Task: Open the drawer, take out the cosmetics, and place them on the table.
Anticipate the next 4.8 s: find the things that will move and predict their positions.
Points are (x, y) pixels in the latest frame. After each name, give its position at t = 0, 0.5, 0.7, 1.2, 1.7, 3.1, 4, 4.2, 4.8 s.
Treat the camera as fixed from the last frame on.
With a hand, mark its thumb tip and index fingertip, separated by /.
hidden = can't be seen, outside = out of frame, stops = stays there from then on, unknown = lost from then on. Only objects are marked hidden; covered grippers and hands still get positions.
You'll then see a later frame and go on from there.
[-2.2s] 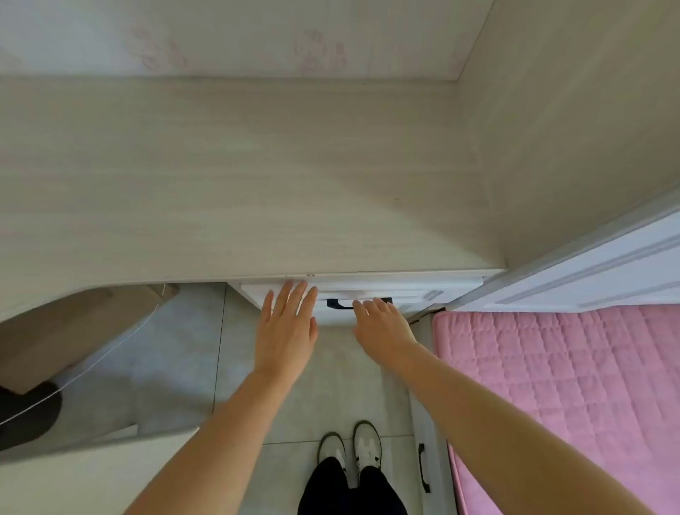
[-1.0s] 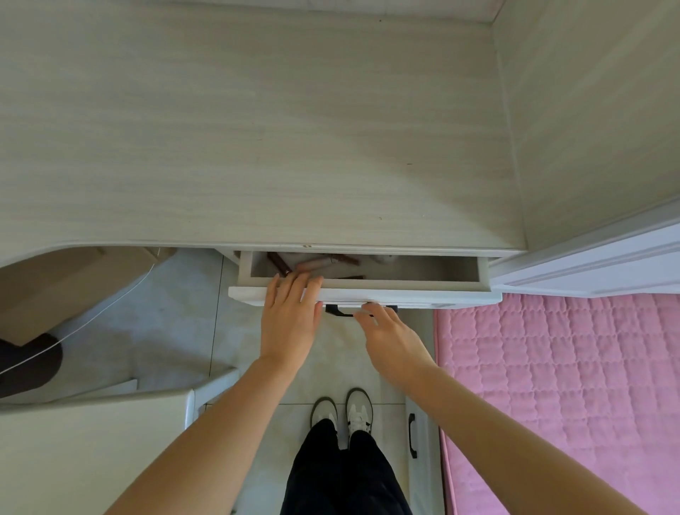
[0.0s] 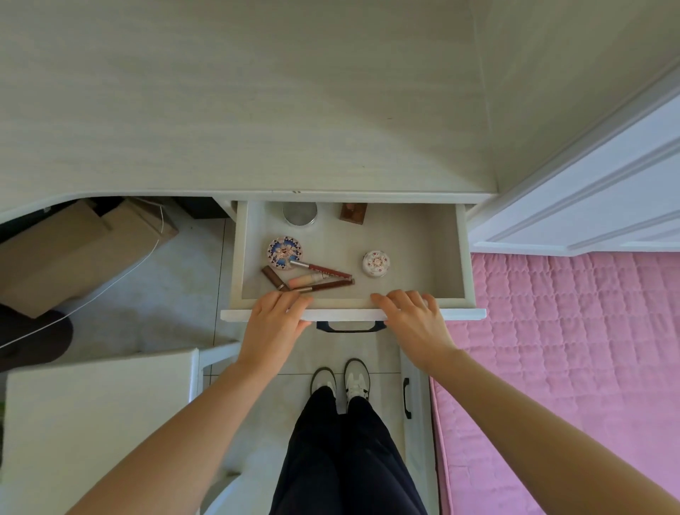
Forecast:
white drawer with black handle: (352, 265) (352, 287) (351, 289) (353, 295) stops
round silver compact with ring: (301, 213) (301, 213) (301, 213) (301, 213) (301, 213) (304, 251) (209, 102) (211, 73) (231, 66)
square brown eyeshadow palette: (354, 212) (354, 212) (354, 212) (354, 212) (354, 212) (347, 254) (297, 116) (298, 87) (298, 73)
left hand: (304, 327)/(306, 304) (304, 383)/(308, 353) (302, 388)/(305, 359) (321, 330)/(313, 332) (300, 258)/(291, 245) (319, 254)/(305, 237) (207, 78)/(203, 74) (212, 50)/(205, 46) (231, 41)/(224, 40)
right hand: (404, 339)/(382, 302) (414, 391)/(388, 352) (403, 381)/(383, 351) (387, 326)/(386, 311) (368, 261)/(376, 251) (361, 267)/(350, 241) (306, 113)/(305, 95) (306, 80)/(306, 65) (301, 58)/(306, 51)

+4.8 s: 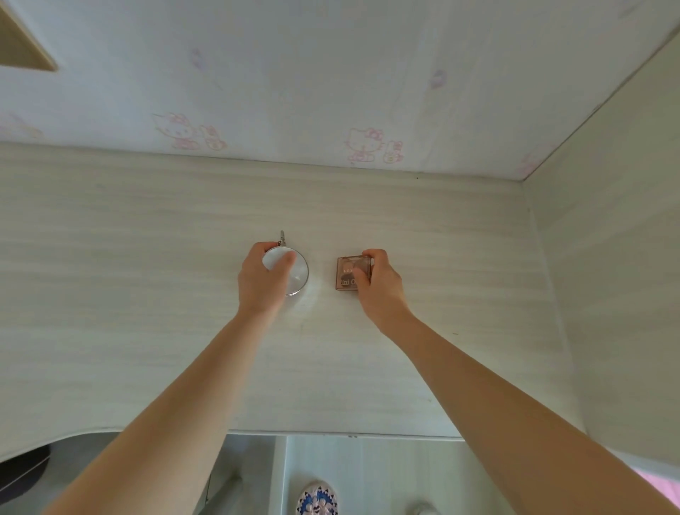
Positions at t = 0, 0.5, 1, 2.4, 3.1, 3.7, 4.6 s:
square brown eyeshadow palette: (354, 273) (344, 279) (336, 274) stops
ornate blue and rose-gold compact: (317, 501) (317, 501) (317, 501) (317, 501) (321, 501) (330, 508) (323, 456)
round white patterned cosmetic jar: (425, 510) (425, 510) (425, 510) (425, 510) outside outside (405, 448)
left hand: (289, 252)/(279, 243) (293, 255)/(279, 246) (291, 256)/(278, 248) (335, 511)/(334, 491) outside/(313, 486) outside/(332, 497) (324, 459)/(310, 437)
right hand: (360, 266)/(364, 252) (347, 270)/(357, 258) (338, 264)/(353, 250) outside/(436, 506) outside/(436, 509) outside/(429, 514) (404, 465)/(406, 424)

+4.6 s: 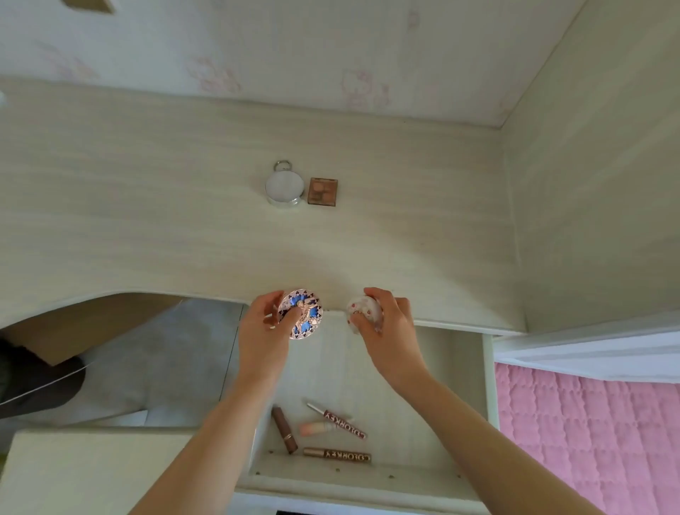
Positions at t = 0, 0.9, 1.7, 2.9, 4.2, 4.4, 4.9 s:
ornate blue and rose-gold compact: (299, 313) (274, 230) (273, 235) (282, 217) stops
round white patterned cosmetic jar: (364, 313) (312, 228) (316, 236) (320, 216) stops
red lip gloss with silver cap: (337, 420) (337, 420) (337, 420) (337, 420) (331, 412) (331, 414) (354, 398)
left hand: (297, 309)/(288, 293) (267, 221)/(263, 205) (281, 235)/(261, 214) (286, 243)/(279, 216) (290, 428)/(295, 422) (287, 423)/(294, 422) (293, 421)/(302, 413)
right hand: (358, 313)/(364, 288) (312, 217)/(318, 206) (315, 226)/(327, 215) (316, 240)/(328, 204) (328, 417)/(334, 399) (329, 415)/(334, 401) (355, 407)/(355, 399)

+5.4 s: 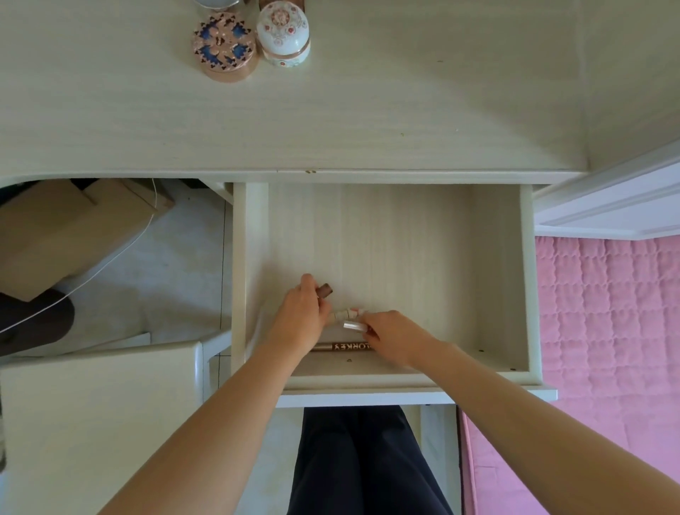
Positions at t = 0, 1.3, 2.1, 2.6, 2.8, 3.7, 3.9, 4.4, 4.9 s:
brown lipstick tube: (321, 294) (327, 287) (327, 296) (364, 281) (361, 232) (365, 22) (359, 20) (350, 10) outside
peach lip gloss with ornate cap: (338, 316) (336, 292) (342, 299) (376, 273) (376, 224) (374, 29) (369, 29) (366, 34) (367, 24)
red lip gloss with silver cap: (363, 328) (359, 331) (421, 302) (473, 267) (475, 228) (420, 43) (411, 36) (401, 18) (392, 26)
brown lip gloss with gold cap: (343, 346) (357, 339) (410, 301) (453, 268) (453, 226) (408, 48) (400, 41) (381, 28) (381, 31)
left hand: (322, 294)/(316, 292) (336, 305)/(326, 299) (350, 293)/(343, 281) (377, 257)/(375, 244) (375, 211)/(375, 203) (374, 28)/(370, 35) (370, 25)/(362, 36) (361, 7)/(345, 16) (335, 11)/(335, 3)
right hand: (365, 328)/(362, 330) (373, 341)/(362, 334) (407, 315)/(413, 316) (439, 265)/(443, 257) (442, 221)/(446, 216) (403, 34)/(412, 36) (395, 29)/(405, 34) (390, 13)/(396, 12) (400, 13)/(399, 4)

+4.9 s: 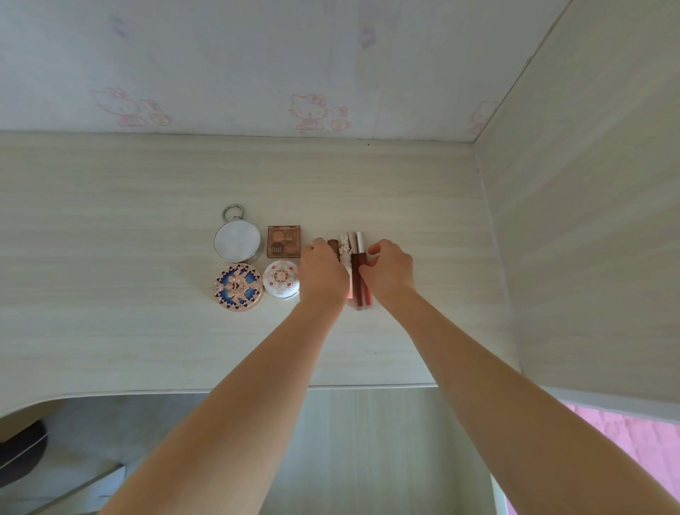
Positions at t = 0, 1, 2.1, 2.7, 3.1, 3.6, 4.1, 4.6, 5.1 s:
white drawer with black handle: (378, 457) (378, 457) (357, 443) (356, 445) (357, 432) (360, 415) (358, 404) (359, 415) (359, 409)
brown lipstick tube: (333, 255) (323, 266) stops
left hand: (322, 262)/(322, 251) (342, 433)/(346, 397) outside outside outside/(344, 512) (321, 491)/(342, 454) (323, 457)/(335, 426) (305, 450)/(313, 460) (289, 430)/(293, 433)
right hand: (370, 263)/(370, 252) (413, 437)/(406, 407) outside outside outside/(394, 513) (424, 503)/(391, 452) (424, 472)/(391, 421) (422, 461)/(418, 448) (436, 425)/(434, 420)

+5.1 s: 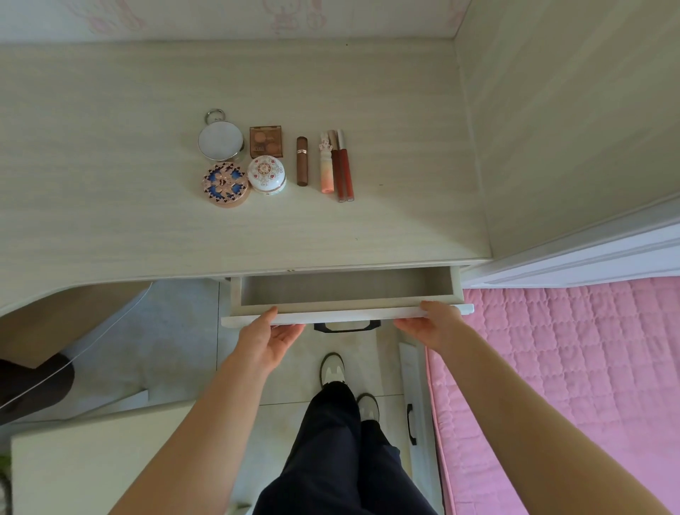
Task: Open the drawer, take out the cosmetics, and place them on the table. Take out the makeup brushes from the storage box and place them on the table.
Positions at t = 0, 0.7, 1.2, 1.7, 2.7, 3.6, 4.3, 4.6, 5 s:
white drawer with black handle: (346, 299) (343, 286) (344, 279) (346, 278) (345, 292) (345, 292) hidden hidden hidden
left hand: (282, 309)/(286, 312) (279, 287)/(287, 289) (272, 283)/(285, 281) (272, 280)/(286, 276) (397, 392)/(391, 364) outside outside outside outside
right hand: (414, 306)/(413, 304) (411, 283)/(407, 283) (422, 284)/(410, 278) (431, 279)/(416, 268) (488, 422)/(490, 386) outside outside outside outside

